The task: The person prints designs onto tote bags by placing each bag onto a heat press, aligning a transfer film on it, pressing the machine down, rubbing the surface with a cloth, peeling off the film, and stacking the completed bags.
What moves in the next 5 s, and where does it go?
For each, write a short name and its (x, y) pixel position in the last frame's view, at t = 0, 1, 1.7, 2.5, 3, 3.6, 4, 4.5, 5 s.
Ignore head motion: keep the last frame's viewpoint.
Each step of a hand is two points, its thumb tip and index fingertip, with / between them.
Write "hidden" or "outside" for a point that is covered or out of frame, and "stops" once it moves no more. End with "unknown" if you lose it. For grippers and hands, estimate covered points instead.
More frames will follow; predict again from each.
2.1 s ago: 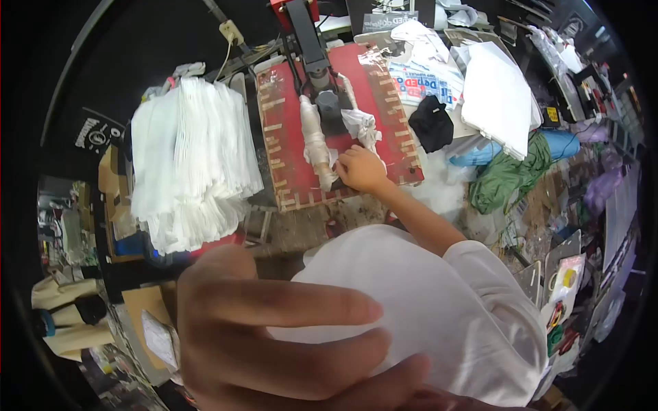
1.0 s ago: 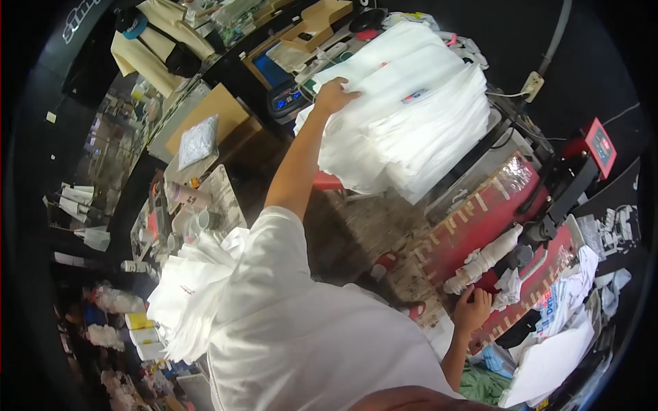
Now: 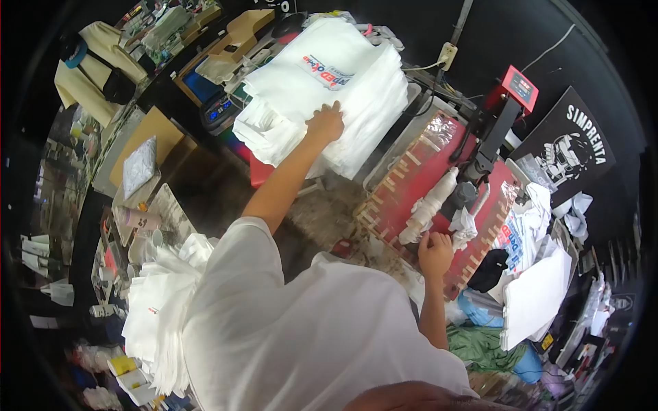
red heat press upper platen with lever handle: (447, 203) (447, 203) (451, 208) (482, 185) stops
black cloth: (488, 270) (488, 270) (488, 270) (492, 266) (484, 285) (437, 320) (438, 293) (432, 269) (464, 219)
bunch of white tote bags: (368, 108) (374, 125) stops
left hand: (341, 115)/(337, 105) (472, 206)/(477, 180) (472, 186)/(457, 179) (387, 294)/(388, 289) (407, 309)/(408, 304) (438, 324)/(455, 311) (447, 291)/(443, 285) (430, 282)/(442, 253) (400, 249)/(410, 224)
right hand: (429, 234)/(431, 243) (428, 239)/(429, 245) (424, 243)/(427, 254) (471, 286)/(489, 264) (485, 294)/(486, 290) (466, 311)/(455, 299) (438, 301)/(452, 281) (450, 262)/(441, 259) (457, 215)/(467, 208)

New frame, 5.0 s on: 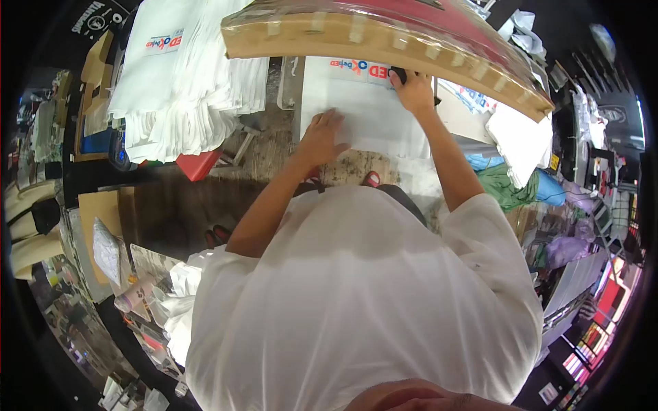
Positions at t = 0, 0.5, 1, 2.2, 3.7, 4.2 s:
black cloth: (401, 77) (329, 53) (331, 58) (403, 82) (348, 47) (352, 70)
left hand: (349, 146)/(343, 114) (342, 148)/(337, 121) (344, 152)/(340, 122) (346, 155)/(343, 119) (331, 102)/(319, 76) (324, 97)/(324, 75)
right hand: (390, 77)/(397, 64) (327, 56)/(327, 43) (327, 58)/(327, 46) (396, 87)/(398, 76) (334, 55)/(329, 43) (336, 80)/(337, 61)

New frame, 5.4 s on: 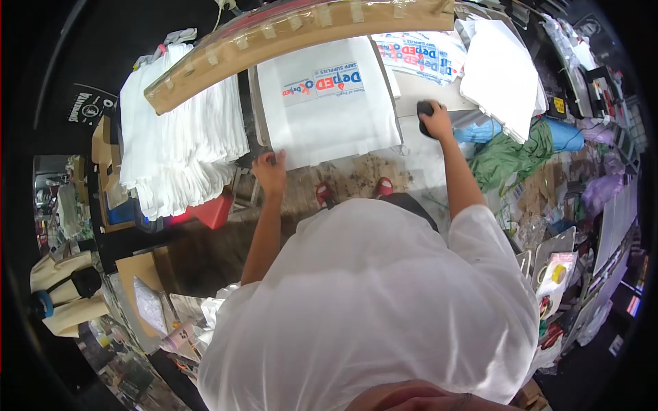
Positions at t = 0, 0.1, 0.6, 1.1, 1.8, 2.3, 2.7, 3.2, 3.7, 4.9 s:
black cloth: (426, 115) (422, 100) stops
white tote bag with printed logo: (327, 98) (326, 98) (309, 107) (294, 110) (94, 155) (121, 155) (122, 153) (130, 147) (139, 136) (148, 124)
left hand: (283, 152)/(271, 155) (284, 152)/(269, 156) (270, 165)/(268, 170) (261, 151)/(261, 145) (71, 180)/(71, 174) (111, 183)/(114, 183) (106, 175)/(115, 179) (121, 171)/(125, 182) (134, 177)/(137, 189) (160, 171)/(155, 170)
right hand: (421, 115)/(429, 102) (414, 99)/(424, 82) (373, 127)/(383, 112) (340, 148)/(336, 136) (124, 149)/(118, 130) (140, 144)/(144, 138) (156, 136)/(160, 125) (151, 138)/(154, 139) (165, 136)/(169, 135) (171, 117)/(191, 89)

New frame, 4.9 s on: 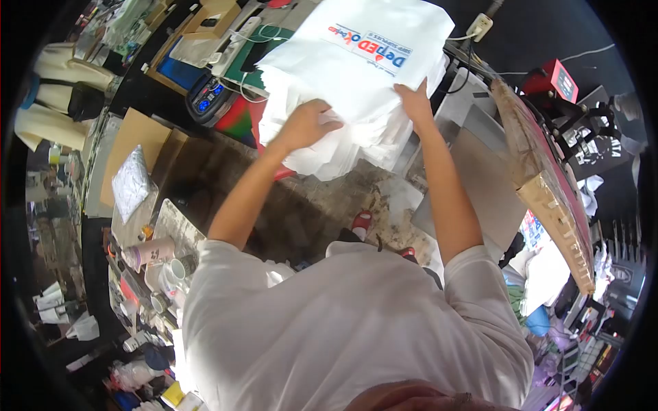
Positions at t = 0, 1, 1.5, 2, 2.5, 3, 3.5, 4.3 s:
white tote bag with printed logo: (360, 57) (361, 53) (359, 60) (347, 58) stops
blank white tote bag: (545, 275) (545, 275) (545, 275) (545, 275) (545, 275) (545, 282) (559, 296) (558, 292)
left hand: (334, 120)/(322, 108) (292, 69)/(272, 57) (375, 64)/(372, 47) (463, 279)/(475, 255) (507, 310)/(506, 303) (535, 278)/(535, 269) (547, 294)/(551, 289) (521, 299)/(525, 299)
right hand: (394, 86)/(423, 82) (402, 70)/(428, 80) (427, 217)/(429, 208) (507, 286)/(504, 284) (487, 326)/(476, 318) (470, 344)/(462, 336) (547, 303)/(558, 300) (549, 307)/(554, 298)

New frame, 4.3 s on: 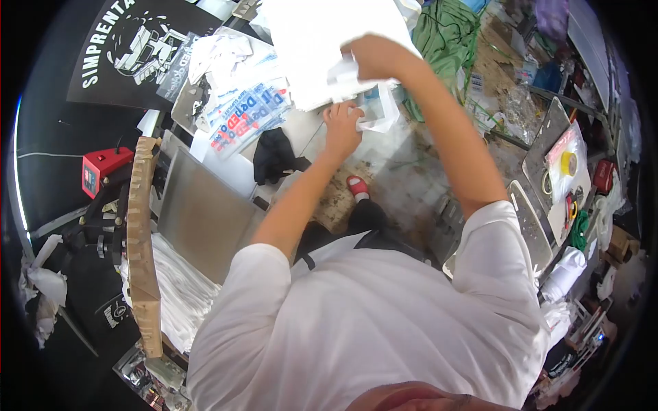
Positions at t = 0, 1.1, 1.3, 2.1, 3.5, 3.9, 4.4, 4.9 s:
blank white tote bag: (339, 46) (351, 121) (344, 143) (227, 273) (216, 252) (217, 251) (217, 250) (221, 240)
left hand: (357, 125)/(360, 114) (342, 167)/(338, 155) (385, 241)/(385, 210) (206, 282)/(205, 273) (222, 282)/(220, 282) (222, 278)/(220, 279) (215, 272)/(216, 274) (214, 306)/(213, 301)
right hand: (363, 76)/(347, 59) (359, 205)/(382, 168) (350, 184)/(352, 149) (275, 261)/(269, 233) (247, 216)/(255, 208) (246, 214)/(251, 208) (245, 216)/(252, 211) (247, 214)/(255, 206)

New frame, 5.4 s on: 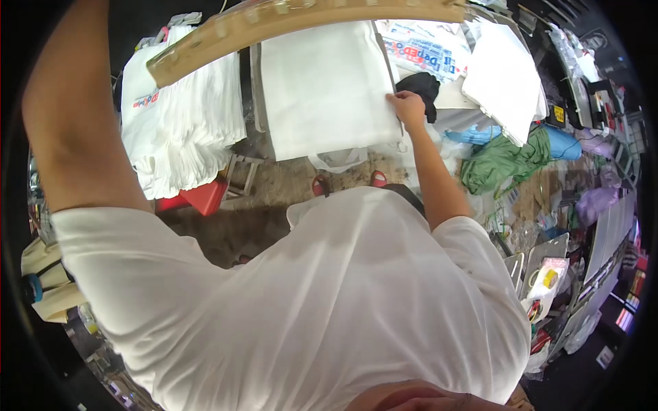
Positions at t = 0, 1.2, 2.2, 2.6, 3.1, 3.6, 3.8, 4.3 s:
red heat press upper platen with lever handle: (293, 15) (358, 63) (352, 62) (343, 58) (337, 71) (322, 63) stops
blank white tote bag: (327, 90) hidden hidden hidden hidden hidden hidden (334, 123)
translucent transfer film with logo: hidden (423, 49) (313, 52) (312, 54) (338, 53) (498, 222) (507, 216) (492, 192)
left hand: outside (339, 117)/(339, 111) (344, 106)/(345, 98) (341, 109)/(342, 104) (336, 114)/(335, 106) (459, 216)/(476, 188) (449, 194)/(457, 184) (430, 156)/(439, 159)
right hand: (388, 96)/(394, 100) (434, 54)/(437, 47) (328, 104)/(322, 90) (327, 107)/(322, 90) (361, 95)/(354, 77) (530, 208)/(525, 196) (544, 205)/(548, 192) (527, 215)/(530, 210)

